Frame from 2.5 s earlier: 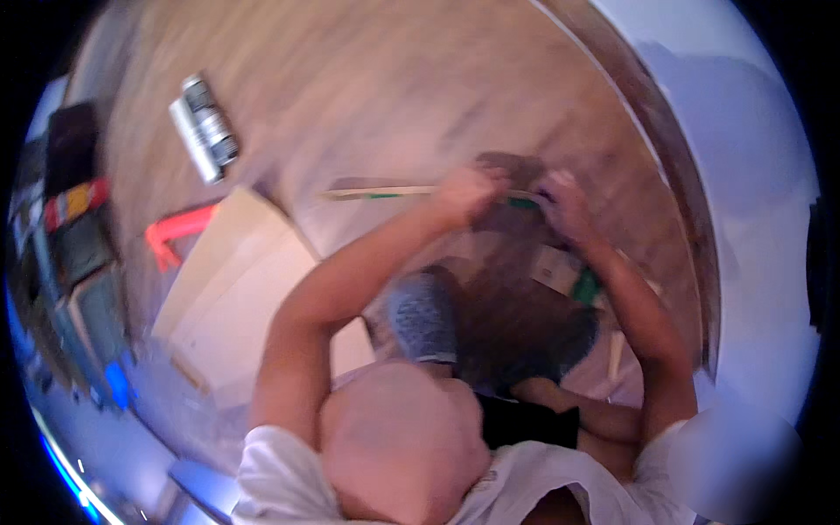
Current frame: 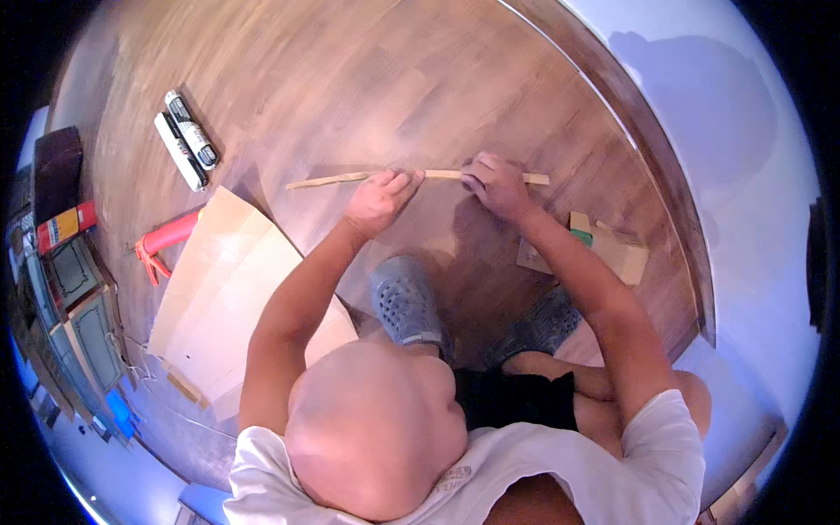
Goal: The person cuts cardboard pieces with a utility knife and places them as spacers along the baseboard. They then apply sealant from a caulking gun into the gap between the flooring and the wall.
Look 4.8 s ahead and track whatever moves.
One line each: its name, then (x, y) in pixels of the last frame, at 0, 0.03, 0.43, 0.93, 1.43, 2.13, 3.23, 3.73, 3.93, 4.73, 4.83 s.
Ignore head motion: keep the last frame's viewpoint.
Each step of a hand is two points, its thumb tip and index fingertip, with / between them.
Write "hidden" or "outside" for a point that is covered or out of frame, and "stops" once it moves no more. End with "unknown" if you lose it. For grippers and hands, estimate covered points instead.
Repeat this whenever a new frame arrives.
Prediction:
left hand: (407, 194)/(420, 173) (407, 192)/(418, 172) (390, 186)/(397, 166) (384, 193)/(390, 176) (379, 191)/(383, 173) (352, 186)/(354, 175) (330, 204)/(330, 175) (321, 187)/(326, 171) (323, 185)/(328, 173) (327, 205)/(328, 177) (327, 206)/(328, 180)
right hand: (468, 178)/(473, 172) (467, 178)/(472, 172) (466, 178)/(471, 173) (471, 180)/(471, 177) (472, 181)/(470, 177) (470, 179)/(469, 175) (471, 179)/(470, 174) (470, 179)/(468, 172) (469, 178)/(469, 171) (472, 183)/(448, 172) (472, 187)/(449, 176)

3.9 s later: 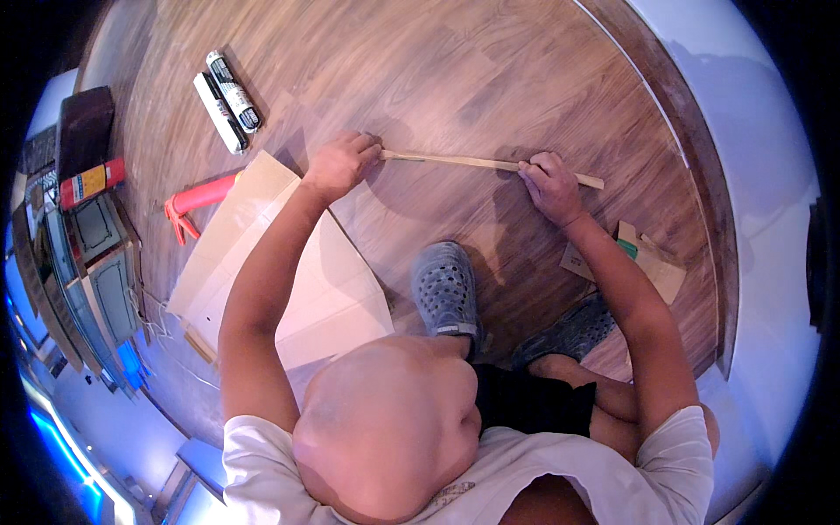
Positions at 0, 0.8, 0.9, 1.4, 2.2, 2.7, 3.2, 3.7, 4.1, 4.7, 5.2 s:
long narrow cardboard strip: (472, 161) (471, 162) (474, 162) (485, 163) (562, 117) (628, 80) (639, 81) (639, 85) (637, 79) (637, 82) (631, 66)
left hand: (372, 161)/(378, 150) (373, 182)/(377, 153) (373, 183)/(377, 157) (400, 162)/(399, 152) (479, 69)/(491, 61) (569, 22)/(575, 20) (630, 88)/(640, 85) (653, 125)/(657, 124) (655, 122)/(657, 120) (647, 124)/(659, 122) (644, 125)/(662, 120)
right hand: (523, 173)/(525, 166) (525, 179)/(503, 164) (524, 182)/(502, 168) (521, 178)/(510, 163) (620, 182)/(620, 173) (665, 156)/(667, 149) (670, 152)/(672, 145) (670, 175)/(679, 168) (676, 166)/(679, 166) (661, 168)/(676, 159) (660, 155)/(677, 147)

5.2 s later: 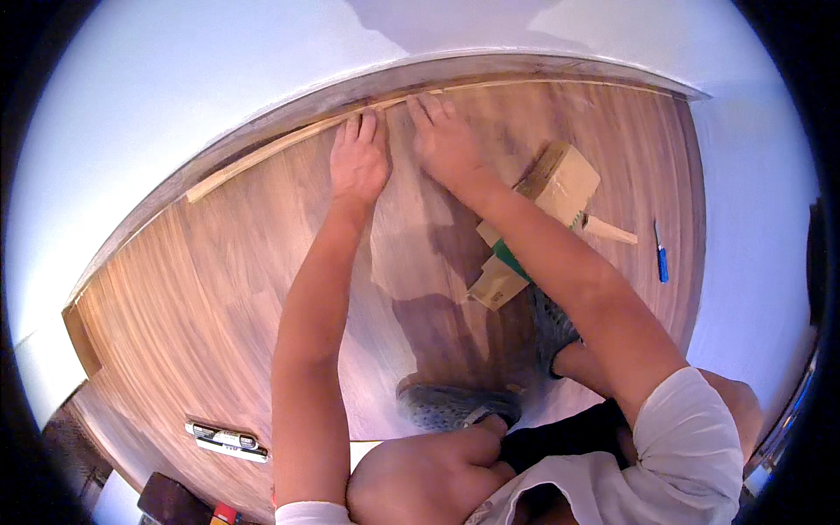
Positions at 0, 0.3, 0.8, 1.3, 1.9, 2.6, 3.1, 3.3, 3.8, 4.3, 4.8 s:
left hand: (381, 137)/(381, 109) (386, 144)/(381, 115) (383, 136)/(377, 108) (390, 149)/(379, 116) (378, 148)/(362, 119) (382, 145)/(358, 114) (360, 143)/(337, 118) (352, 145)/(330, 124) (338, 152)/(313, 130) (334, 158)/(300, 139) (326, 150)/(298, 129)
right hand: (422, 129)/(420, 98) (418, 138)/(413, 109) (415, 133)/(412, 103) (428, 140)/(419, 106) (396, 150)/(387, 118) (403, 146)/(394, 111) (394, 141)/(382, 109) (378, 143)/(363, 112) (379, 152)/(362, 119) (371, 165)/(352, 130) (335, 159)/(324, 131)

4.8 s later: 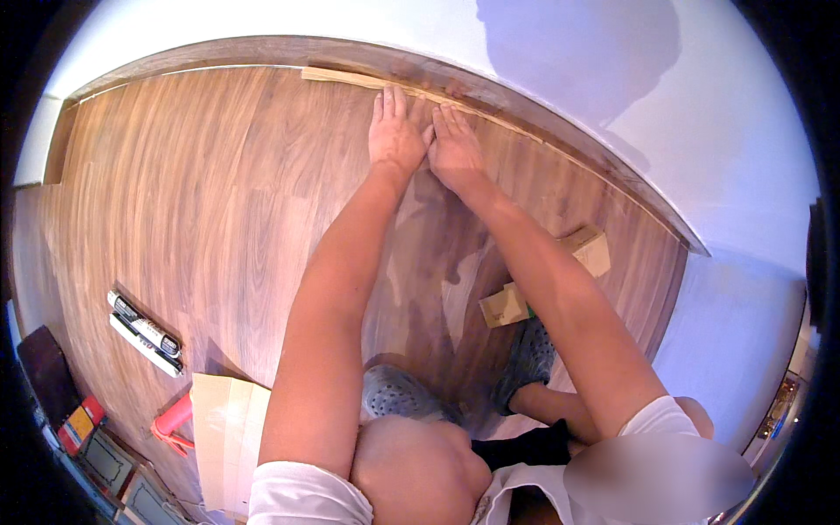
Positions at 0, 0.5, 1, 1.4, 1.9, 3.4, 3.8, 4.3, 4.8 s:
long narrow cardboard strip: (427, 94) (422, 95) (415, 98) (413, 92) (408, 96) (408, 94) (416, 95) stops
left hand: (430, 125)/(419, 93) (421, 124)/(414, 93) (407, 122)/(386, 94) (386, 113)/(373, 86) (380, 114)/(361, 86) (347, 102)/(343, 80) (349, 103)/(345, 77) (357, 99)/(335, 77) (362, 94)/(340, 76)
right hand: (433, 136)/(438, 110) (430, 138)/(438, 107) (411, 132)/(414, 107) (408, 126)/(405, 98) (384, 122)/(387, 99) (391, 131)/(383, 98) (389, 129)/(382, 94) (384, 93)/(404, 97) (398, 90)/(406, 91)

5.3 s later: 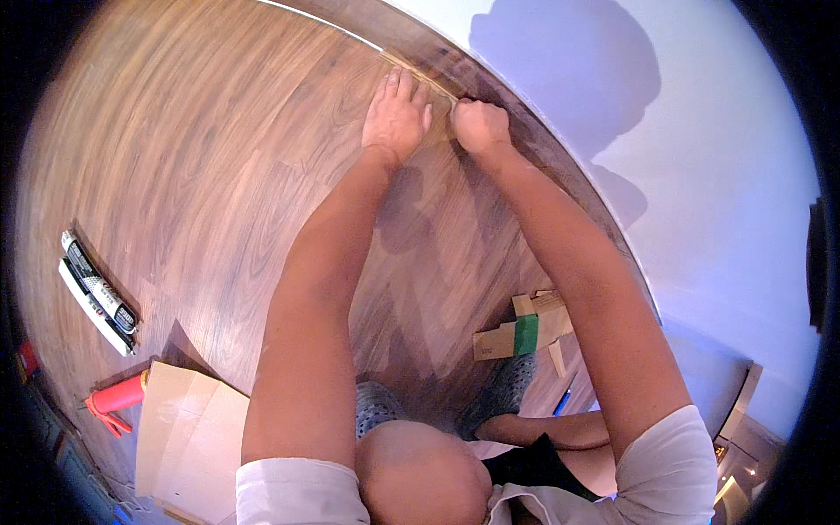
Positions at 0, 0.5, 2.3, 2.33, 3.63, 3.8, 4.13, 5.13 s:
long narrow cardboard strip: (486, 122) (492, 122) (423, 71) (419, 68) hidden hidden hidden (501, 139)
left hand: (430, 104)/(425, 79) (433, 106)/(426, 76) (415, 95)/(407, 67) (413, 95)/(406, 67) (409, 89)/(402, 59) (403, 84)/(401, 58) (397, 83)/(399, 60) (414, 100)/(425, 79)
right hand: (463, 114)/(466, 118) (467, 116)/(469, 121) (437, 85)/(442, 90) (436, 81)/(440, 87) (423, 74)/(428, 80) (424, 68)/(430, 74) (419, 67)/(425, 75) (479, 168)/(482, 145)

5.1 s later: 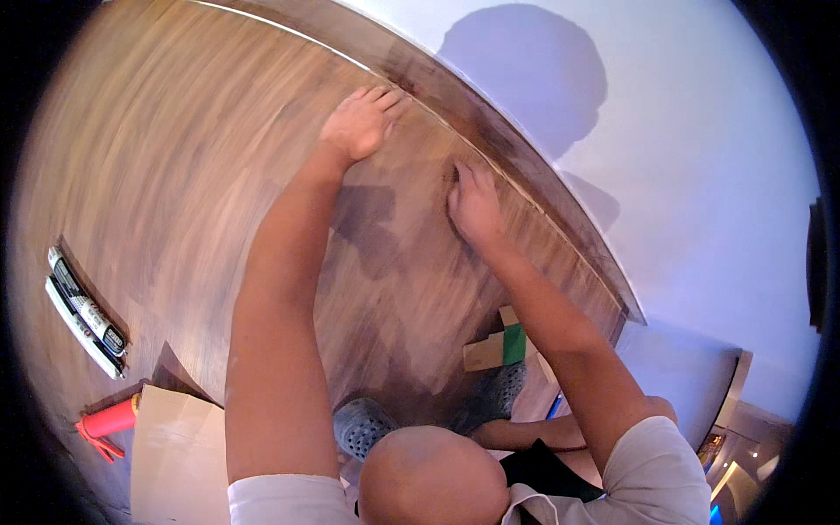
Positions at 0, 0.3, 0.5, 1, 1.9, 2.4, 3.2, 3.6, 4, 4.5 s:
long narrow cardboard strip: (479, 155) (475, 147) (463, 148) (507, 179) (495, 168) (493, 173) (490, 170) stops
left hand: (393, 120)/(404, 99) (398, 124)/(407, 101) (395, 125)/(398, 102) (446, 172)/(454, 149) (478, 199)/(491, 178) (480, 209)/(493, 185) (476, 162)/(457, 162) (478, 160)/(459, 161) (465, 165)/(456, 163) (471, 163)/(462, 163)
right hand: (458, 185)/(460, 161) (417, 143)/(420, 116) (402, 153)/(408, 117) (485, 200)/(493, 177) (498, 219)/(516, 199) (506, 222)/(522, 202) (492, 175)/(478, 196) (494, 178)/(484, 195) (491, 188)/(490, 190) (490, 190)/(489, 191)

